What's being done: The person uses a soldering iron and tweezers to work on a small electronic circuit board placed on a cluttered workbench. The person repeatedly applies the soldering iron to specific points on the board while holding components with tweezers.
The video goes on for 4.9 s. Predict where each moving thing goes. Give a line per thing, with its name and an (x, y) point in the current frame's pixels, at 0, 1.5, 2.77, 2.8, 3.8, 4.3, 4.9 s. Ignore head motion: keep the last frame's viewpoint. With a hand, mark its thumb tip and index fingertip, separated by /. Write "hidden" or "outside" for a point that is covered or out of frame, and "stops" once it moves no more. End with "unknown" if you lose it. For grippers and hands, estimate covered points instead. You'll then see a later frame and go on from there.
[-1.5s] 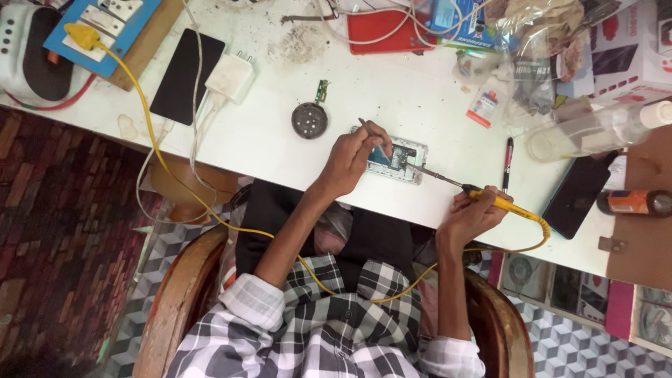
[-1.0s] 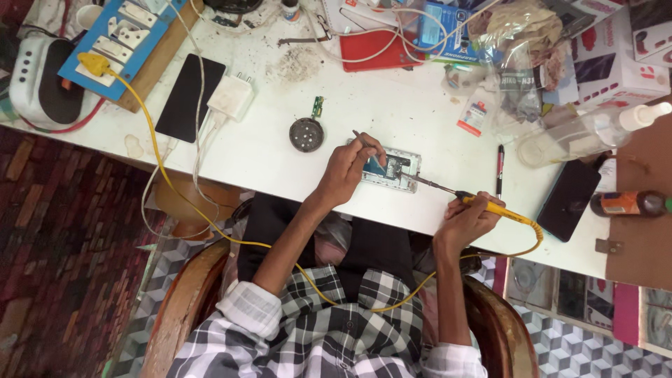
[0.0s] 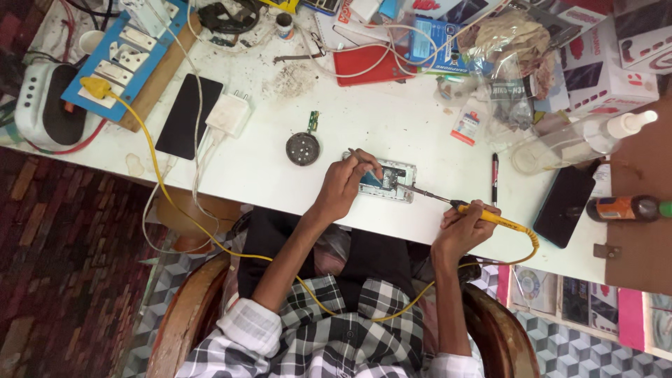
yellow soldering iron: (466, 209) (469, 209) (451, 209) stops
right hand: (480, 201)/(475, 207) (482, 201)/(475, 203) (467, 201)/(459, 208) (466, 201)/(459, 208) (465, 198)/(455, 206) stops

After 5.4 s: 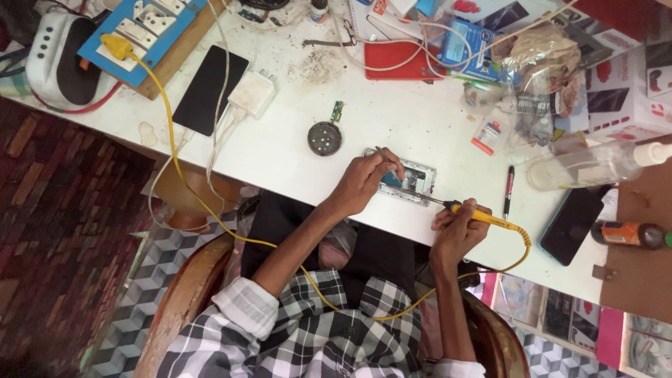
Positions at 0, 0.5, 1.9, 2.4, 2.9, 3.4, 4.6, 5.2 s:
yellow soldering iron: (460, 209) (484, 214) (485, 210) (486, 211) (483, 211) stops
right hand: (472, 201)/(463, 209) (500, 205)/(490, 213) (503, 202)/(489, 208) (504, 204)/(491, 210) (498, 202)/(489, 210) (496, 199)/(489, 207) (498, 200)/(489, 206) (493, 201)/(485, 208)

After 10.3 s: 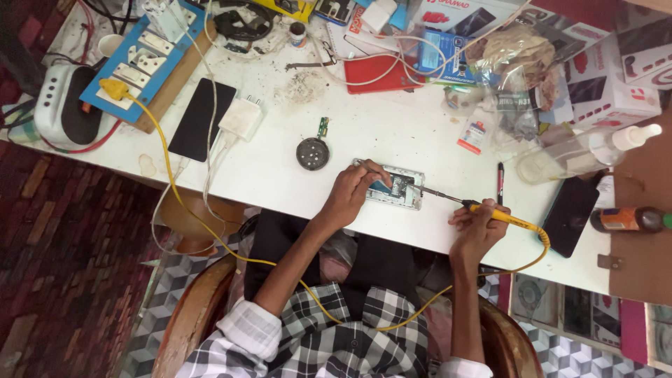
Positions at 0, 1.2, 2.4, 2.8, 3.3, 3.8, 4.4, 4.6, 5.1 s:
yellow soldering iron: (478, 208) (478, 209) (481, 211) (484, 211) (485, 211) (486, 214) stops
right hand: (490, 202)/(482, 205) (492, 201)/(482, 206) (494, 202)/(484, 206) (498, 203)/(487, 208) (498, 204)/(488, 207) (501, 207)/(493, 208) (509, 210)/(495, 212) stops

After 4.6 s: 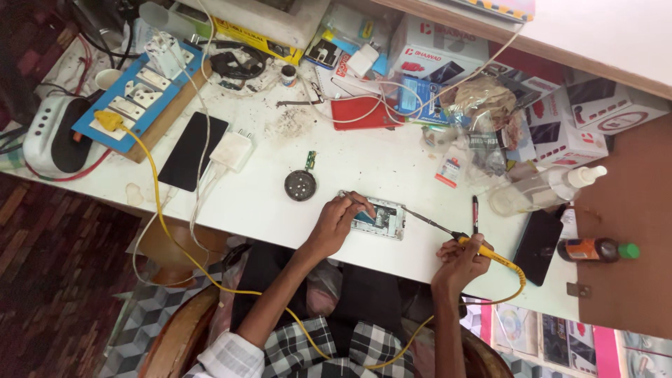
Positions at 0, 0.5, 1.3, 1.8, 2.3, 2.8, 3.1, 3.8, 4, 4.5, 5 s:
right hand: (483, 235)/(467, 241) (481, 236)/(469, 242) (464, 230)/(458, 238) (466, 232)/(461, 238) (467, 231)/(460, 235) (466, 233)/(462, 235) (469, 233)/(464, 237) (467, 234)/(461, 237) (470, 233)/(463, 239) (469, 235)/(463, 236) (465, 231)/(460, 234)

